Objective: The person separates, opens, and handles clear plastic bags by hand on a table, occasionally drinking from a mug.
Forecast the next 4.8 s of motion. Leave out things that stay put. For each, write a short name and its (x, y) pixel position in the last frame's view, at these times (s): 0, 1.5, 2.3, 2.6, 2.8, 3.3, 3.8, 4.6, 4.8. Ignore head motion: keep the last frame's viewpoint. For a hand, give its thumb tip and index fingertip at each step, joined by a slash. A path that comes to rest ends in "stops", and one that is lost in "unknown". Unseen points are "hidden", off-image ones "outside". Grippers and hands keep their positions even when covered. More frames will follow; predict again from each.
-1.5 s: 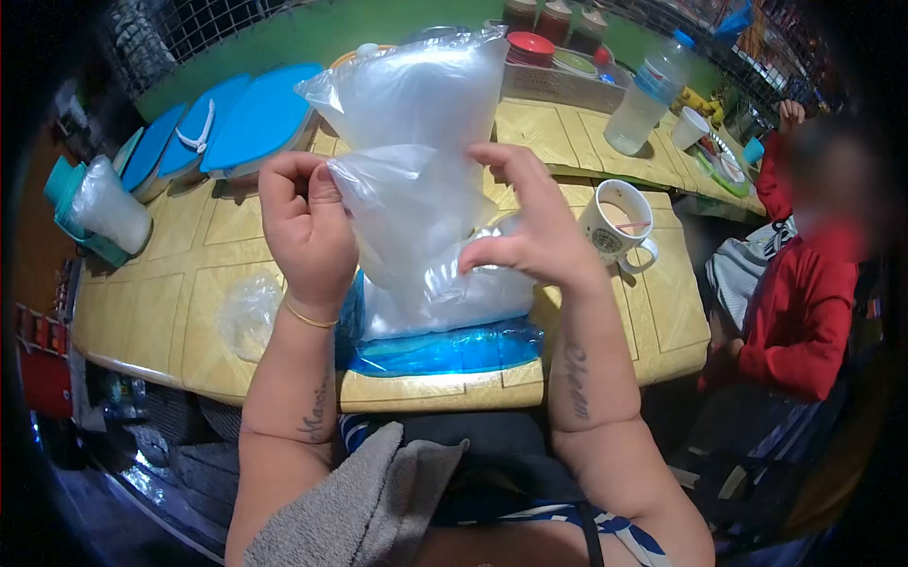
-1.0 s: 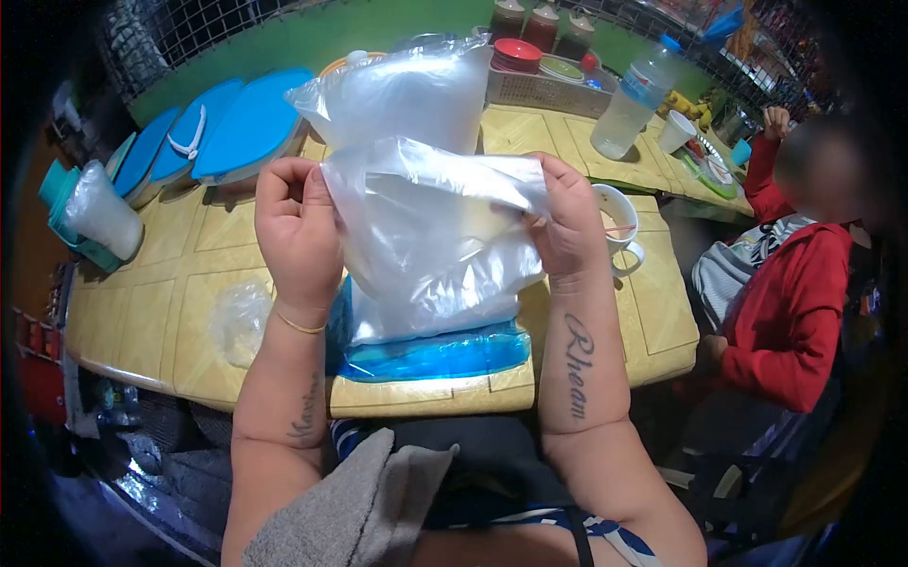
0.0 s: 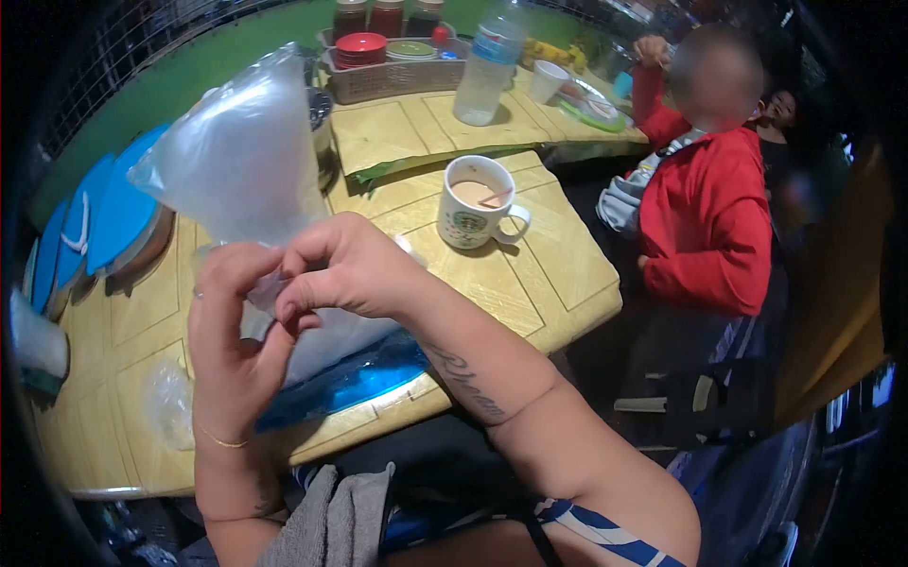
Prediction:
clear plastic bag: (284, 305) (249, 357) (176, 233) (174, 124) (202, 115) (258, 162) (241, 169) stops
left hand: (308, 308)/(273, 257) (203, 319)/(224, 331) (50, 173)/(84, 110) (108, 137)/(129, 102) (133, 161)/(146, 138) (235, 229)/(231, 214) (256, 224)/(242, 192) (278, 256)/(255, 202) (277, 254)/(256, 206)
right hand: (287, 305)/(295, 300) (325, 249)/(334, 235) outside (350, 23)/(343, 5) (356, 77)/(346, 59) (315, 204)/(299, 191) (271, 207)/(294, 147) (465, 185)/(504, 165) (512, 187)/(526, 192)

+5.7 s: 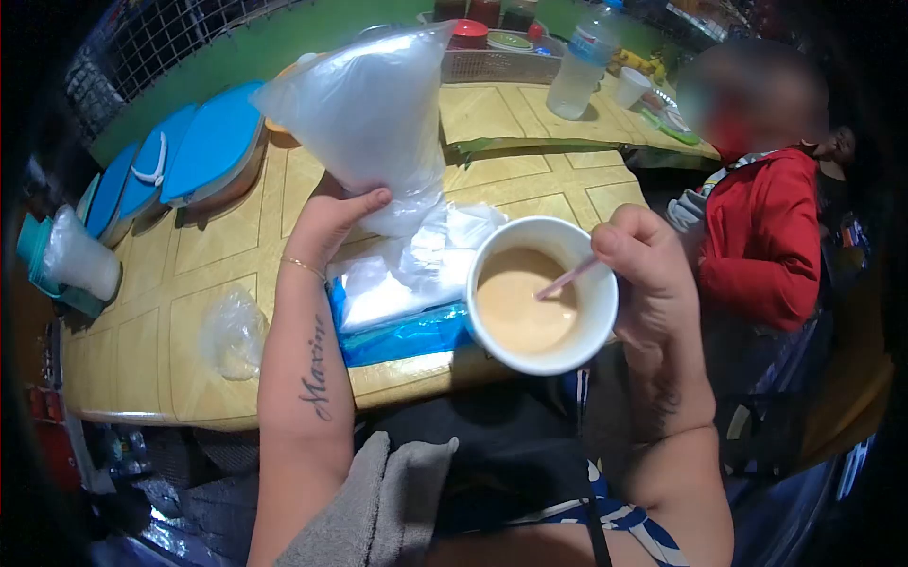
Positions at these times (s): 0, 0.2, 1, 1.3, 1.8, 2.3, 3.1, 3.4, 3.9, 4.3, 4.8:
clear plastic bag: hidden hidden hidden hidden hidden hidden (428, 257) (415, 261) (411, 165) (414, 158) (389, 167)
white Starbucks mug: (541, 295) (514, 380) (491, 443) (550, 427) (577, 399) (590, 265) (551, 203) stops
left hand: (391, 195)/(368, 158) (393, 195)/(368, 159) (394, 195)/(367, 153) (392, 195)/(366, 155) (393, 193)/(368, 159) (392, 193)/(369, 161) (257, 145)/(245, 131) (337, 132)/(336, 137) (390, 228)/(383, 202) (384, 217)/(374, 212) (302, 178)/(309, 184)
right hand: (602, 235)/(617, 244) (600, 293)/(629, 288) (760, 449)/(727, 446) (741, 367)/(737, 315) (805, 306)/(766, 341) (651, 202)/(659, 229) (610, 189)/(616, 199) (435, 240)/(464, 227) (460, 123)/(483, 113) (413, 187)/(447, 141) (414, 207)/(400, 202)

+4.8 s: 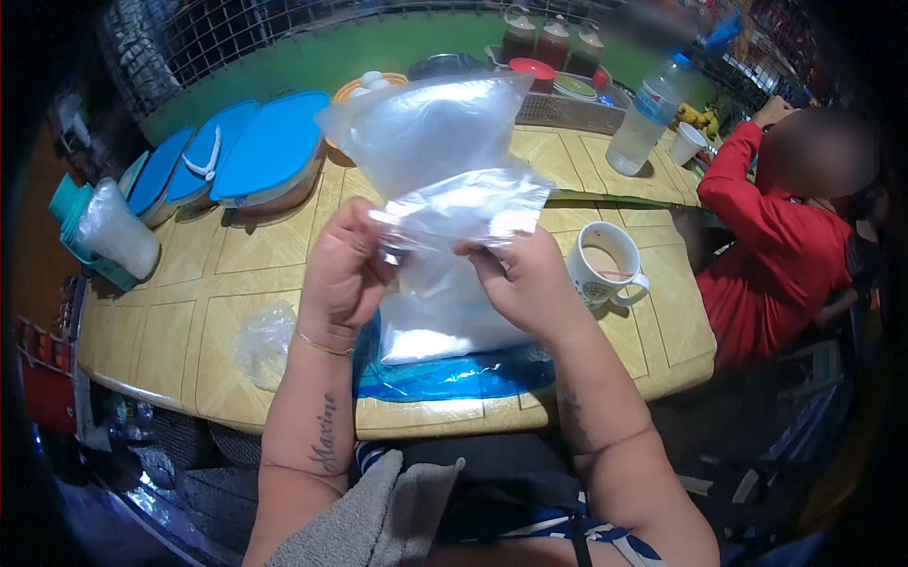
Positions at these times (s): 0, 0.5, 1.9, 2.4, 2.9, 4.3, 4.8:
clear plastic bag: (457, 220) (440, 261) (448, 263) (446, 276) (434, 271) (461, 256) (426, 257)
left hand: (367, 217)/(373, 223) (349, 235)/(343, 233) (419, 242)/(417, 236) (430, 253)/(422, 253) (451, 280)/(451, 256) (390, 239)/(368, 256) (395, 297)/(378, 240)
right hand: (475, 261)/(462, 255) (474, 342)/(469, 278) (480, 237)/(499, 187) (429, 298)/(444, 280) (453, 258)/(454, 224) (551, 218)/(563, 204) (467, 293)/(467, 277)

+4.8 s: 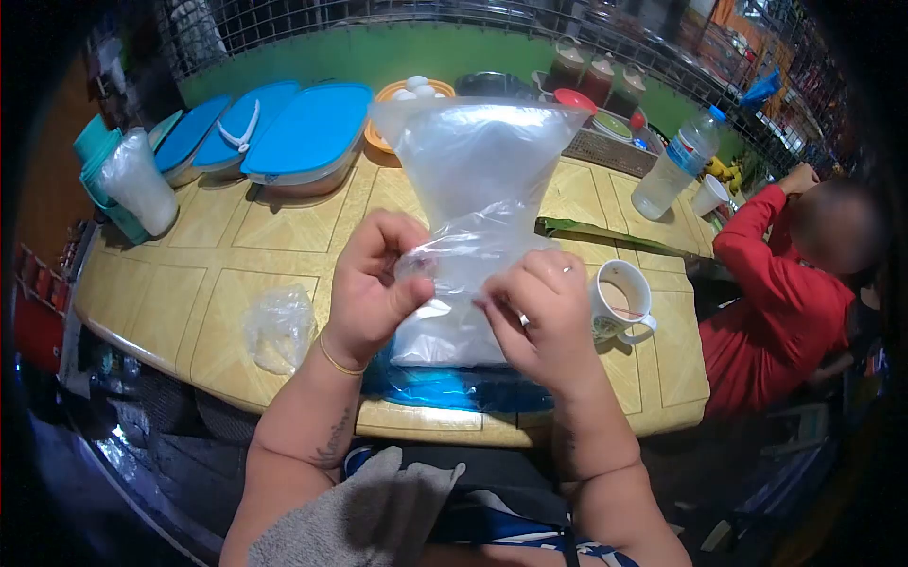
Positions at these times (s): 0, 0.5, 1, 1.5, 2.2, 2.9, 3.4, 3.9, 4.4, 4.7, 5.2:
clear plastic bag: (468, 269) (477, 331) (448, 266) (480, 114) (477, 185) (484, 173) stops
left hand: (437, 302)/(423, 244) (425, 329)/(444, 315) (330, 152)/(382, 124) (351, 132)/(398, 109) (431, 223)/(438, 212) (479, 250)/(453, 193) (481, 251)/(453, 203) stops
right hand: (495, 309)/(499, 294) (566, 330)/(560, 286) (634, 215)/(632, 153) (579, 158)/(576, 153) (510, 241)/(512, 226) outside outside (781, 559)/(777, 529) outside/(769, 547) outside/(767, 544) (770, 566)/(779, 540)

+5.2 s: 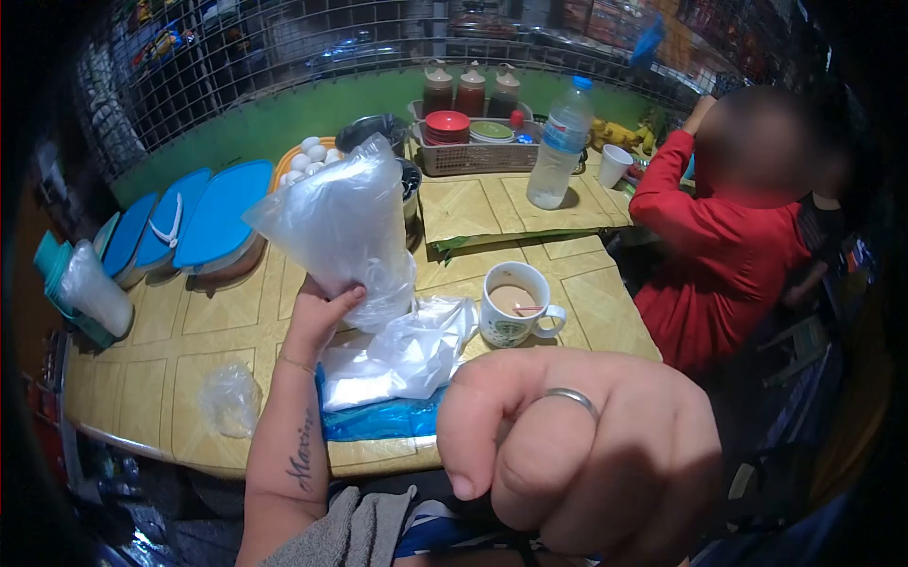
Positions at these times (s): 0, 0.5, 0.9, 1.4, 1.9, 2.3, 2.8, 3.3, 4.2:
clear plastic bag: hidden hidden hidden (352, 366) (385, 355) (376, 360) (366, 302) (367, 303) (354, 346)
left hand: (363, 291)/(340, 256) (364, 290)/(340, 255) (363, 291)/(341, 256) (364, 292)/(340, 255) (283, 268)/(264, 234) (316, 280)/(304, 265) (358, 315)/(355, 303) (366, 310)/(352, 310) (344, 305)/(344, 298)
right hand: outside outside outside outside/(641, 560) (403, 357)/(408, 330) (403, 326)/(412, 316) (427, 248)/(433, 256) (364, 315)/(383, 254) (349, 332)/(350, 279)

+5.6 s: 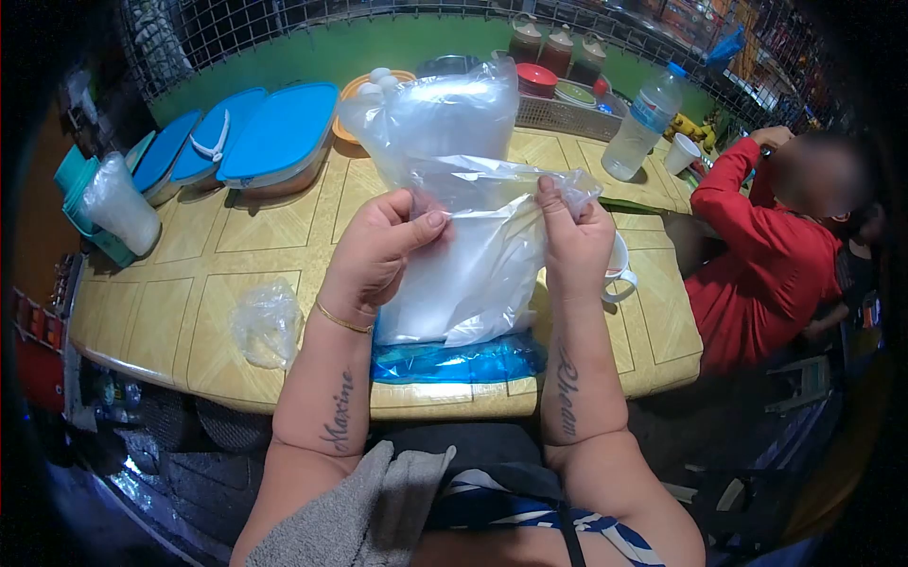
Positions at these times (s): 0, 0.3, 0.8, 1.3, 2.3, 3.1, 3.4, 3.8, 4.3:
clear plastic bag: (475, 234) (472, 233) (475, 238) (474, 213) (398, 72) (443, 157) (439, 149) (435, 146) (433, 155)
left hand: (437, 210)/(445, 210) (434, 208)/(437, 206) (447, 215)/(434, 221) (425, 207)/(400, 232) (281, 77)/(306, 38) (385, 189)/(393, 174) (384, 179)/(379, 167) (442, 212)/(421, 171) (335, 160)/(337, 150)
right hand: (543, 183)/(539, 184) (520, 210)/(573, 186) (524, 225)/(527, 218) (435, 260)/(446, 239) (571, 19)/outside (494, 193)/(491, 172) (490, 186)/(498, 173) (444, 210)/(454, 180) (435, 235)/(439, 218)

